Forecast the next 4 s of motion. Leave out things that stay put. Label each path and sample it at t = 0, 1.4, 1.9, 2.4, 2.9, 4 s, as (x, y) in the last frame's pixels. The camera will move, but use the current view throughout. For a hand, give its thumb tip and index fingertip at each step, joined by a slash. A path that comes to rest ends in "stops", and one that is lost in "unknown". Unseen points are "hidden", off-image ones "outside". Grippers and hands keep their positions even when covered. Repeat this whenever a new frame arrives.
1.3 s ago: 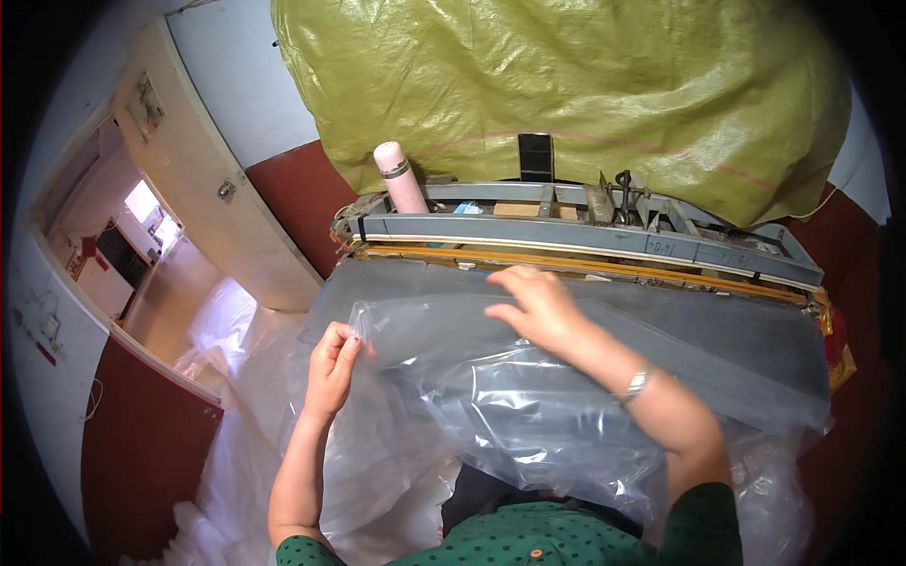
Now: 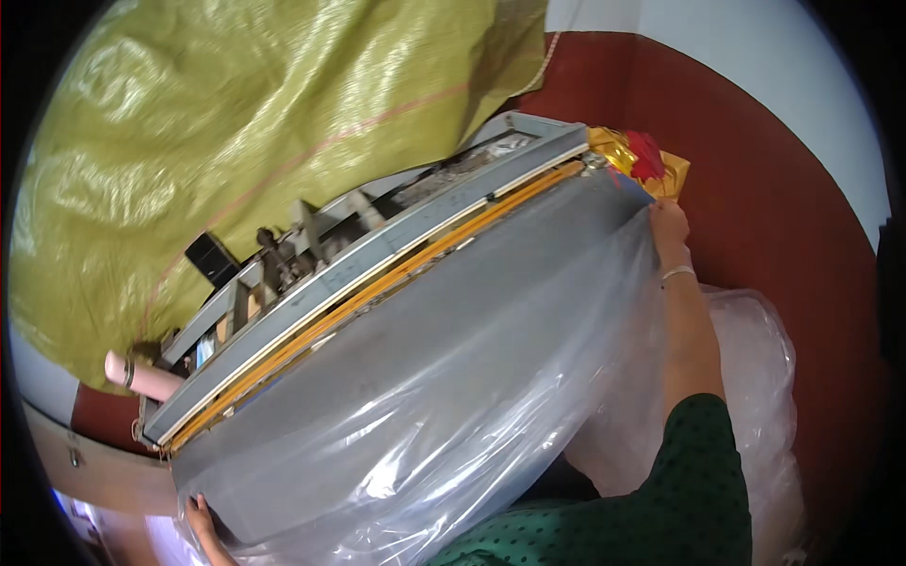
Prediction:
large clear plastic sheet: (460, 432) (391, 487) (401, 498) (355, 493) (384, 485) (413, 400)
left hand: (199, 493)/(189, 491) outside/(211, 560) outside (195, 546)/(182, 535) (263, 489)/(247, 474) (186, 430)/(193, 436)
right hand: (652, 204)/(660, 207) (648, 194)/(654, 194) (653, 193)/(659, 194) (657, 195)/(662, 196) (657, 193)/(662, 194) (586, 164)/(589, 171)

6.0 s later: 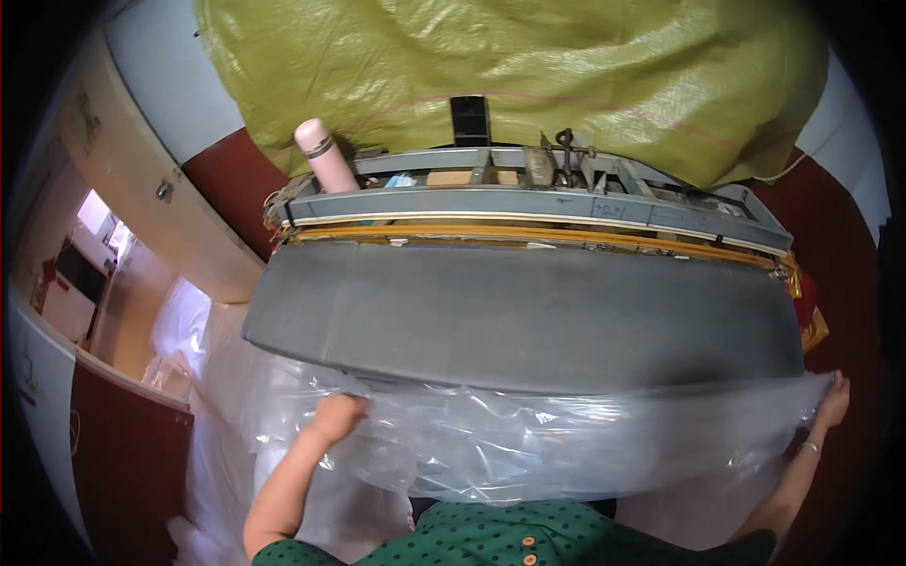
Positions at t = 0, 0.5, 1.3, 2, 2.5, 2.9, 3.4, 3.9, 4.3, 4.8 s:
large clear plastic sheet: (531, 439) (531, 364) (587, 415) (641, 415) (555, 388) (551, 386) (559, 389) (574, 398) (568, 367) (571, 343)
left hand: (360, 413)/(360, 407) (162, 237)/(152, 236) (527, 330)/(531, 327) (682, 371)/(695, 316) (443, 390)/(462, 371) (490, 321)/(486, 275) (472, 299)/(461, 286) (456, 276)/(450, 272) (362, 238)/(360, 244) (353, 231)/(352, 237)
right hand: (838, 372)/(839, 377) (786, 316)/(789, 327) (793, 333)/(795, 342) (790, 331)/(792, 336) (791, 327)/(791, 331) (793, 327)/(795, 332) (806, 333)/(805, 337) (830, 337)/(828, 338) (761, 275)/(758, 283) (750, 261)/(751, 268)

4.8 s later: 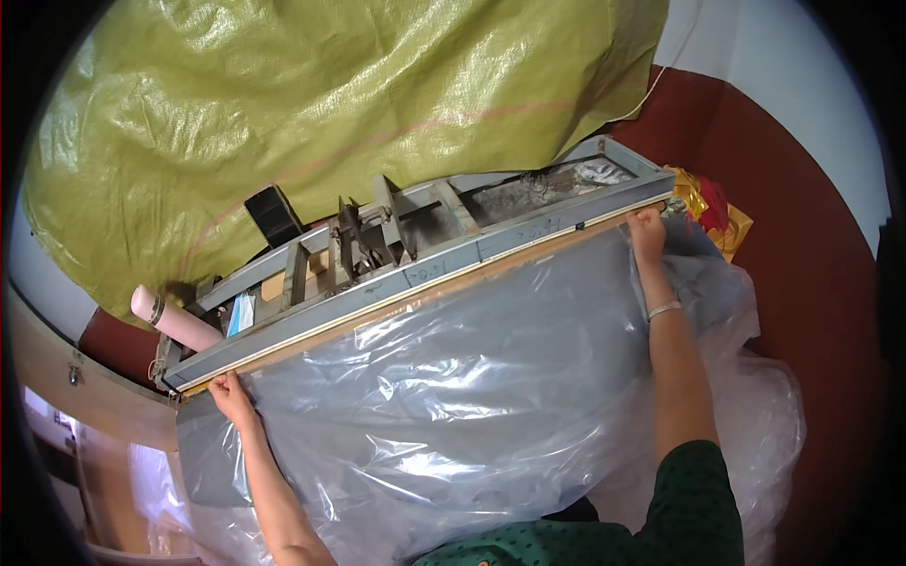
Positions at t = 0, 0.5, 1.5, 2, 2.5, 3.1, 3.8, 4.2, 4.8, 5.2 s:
large clear plastic sheet: (460, 403) (452, 427) (401, 526) (408, 475) (422, 469) (413, 473) (523, 430) (526, 416) (462, 497) (452, 465)
left hand: (226, 372)/(228, 378) (239, 389)/(234, 387) (308, 470)/(295, 470) (291, 490)/(275, 478) (284, 460)/(287, 461) (233, 445)/(217, 436) (294, 394)/(301, 394) (669, 437)/(660, 417) outside outside/(420, 531)
right hand: (632, 211)/(637, 217) (633, 217)/(641, 211) (329, 461)/(324, 451) (499, 256)/(494, 257) (683, 236)/(683, 249) (713, 244)/(715, 242) (704, 243)/(703, 254) (707, 243)/(708, 252) (700, 242)/(703, 244) (705, 240)/(708, 240)

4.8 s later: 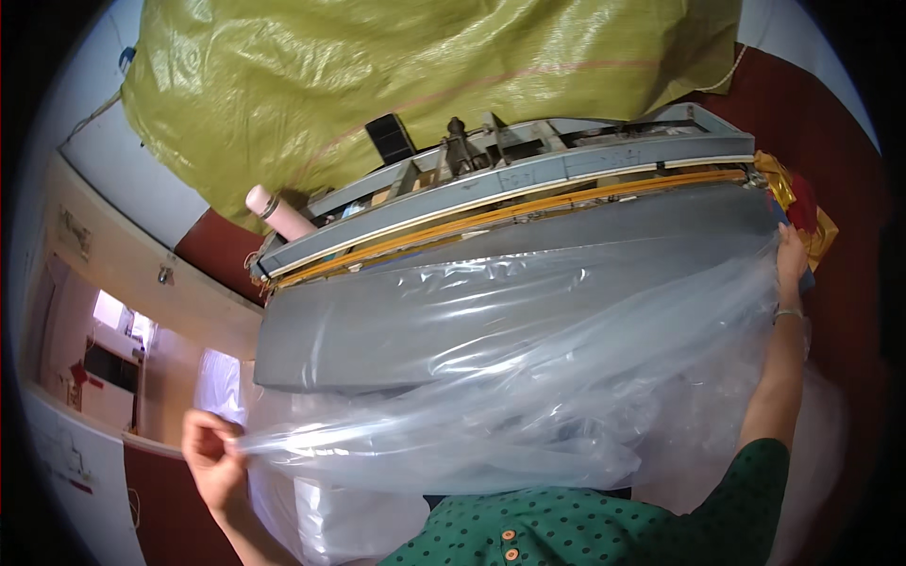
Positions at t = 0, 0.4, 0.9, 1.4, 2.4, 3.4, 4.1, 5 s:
large clear plastic sheet: (510, 382) (512, 380) (457, 364) (457, 357) (515, 364) (533, 324) (494, 334) (497, 373)
left hand: (244, 440)/(226, 423) (461, 481)/(461, 437) (164, 369)/(154, 363) (206, 356)/(208, 354) (407, 295)/(400, 281) (324, 266)/(326, 273) (313, 283)/(311, 284) (387, 363)/(357, 328)
right hand: (783, 224)/(786, 229) (788, 225)/(792, 228) (786, 225)/(791, 226) (796, 229)/(804, 223) (819, 239)/(815, 241) (729, 174)/(731, 181) (715, 160)/(719, 155) (761, 268)/(769, 274)

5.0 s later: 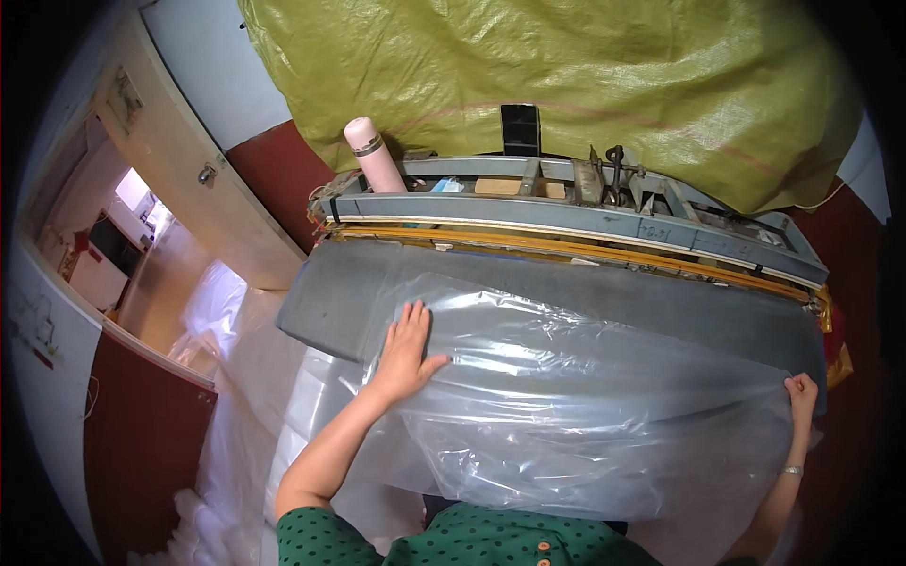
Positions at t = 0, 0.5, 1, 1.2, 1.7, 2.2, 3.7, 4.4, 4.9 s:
large clear plastic sheet: (552, 403) (552, 400) (554, 399) (564, 391) (572, 373) (566, 377) (567, 426) (507, 391) (475, 395)
left hand: (445, 358)/(424, 312) (419, 283)/(412, 268) (411, 271)/(405, 269) (401, 250)/(402, 255) (383, 231)/(383, 239) (371, 243)/(376, 248) (386, 418)/(390, 405) (345, 285)/(323, 263) (247, 293)/(245, 286)
right hand: (790, 382)/(794, 389) (789, 382)/(794, 390) (794, 375)/(795, 386) (803, 349)/(800, 357) (778, 286)/(777, 292) (782, 294)/(783, 296) (782, 269)/(773, 273) (820, 364)/(823, 366) (842, 343)/(846, 348)

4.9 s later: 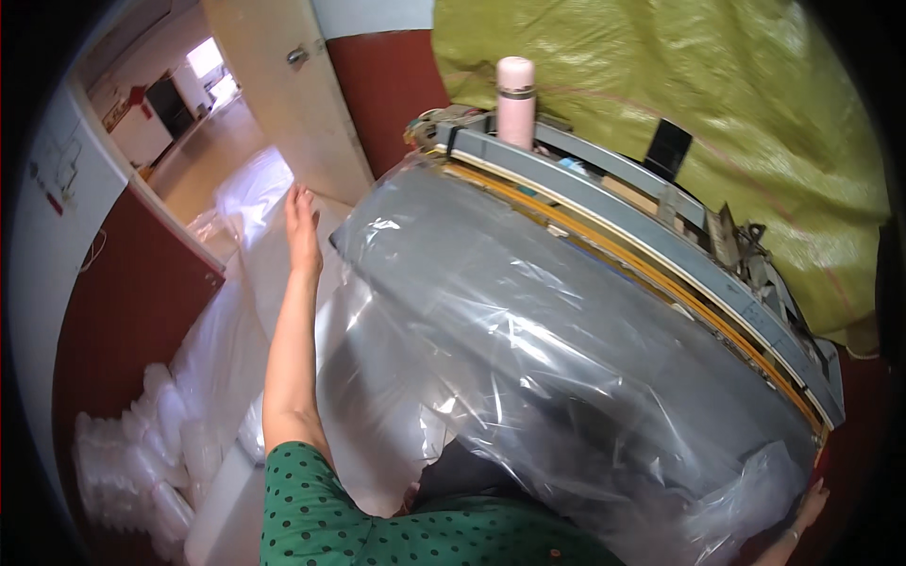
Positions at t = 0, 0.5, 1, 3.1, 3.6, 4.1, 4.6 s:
large clear plastic sheet: (488, 375) (447, 375) (428, 375) (316, 406) (332, 421) (265, 325) (544, 403)
left hand: (305, 196)/(303, 186) (334, 344)/(335, 340) (254, 400)/(253, 399) (320, 395)/(318, 386) (266, 400)/(266, 377) unknown
right hand: (821, 479)/(821, 485) (828, 344)/(830, 345) (681, 288)/(690, 274) (333, 407)/(348, 401) (565, 223)/(528, 266) unknown

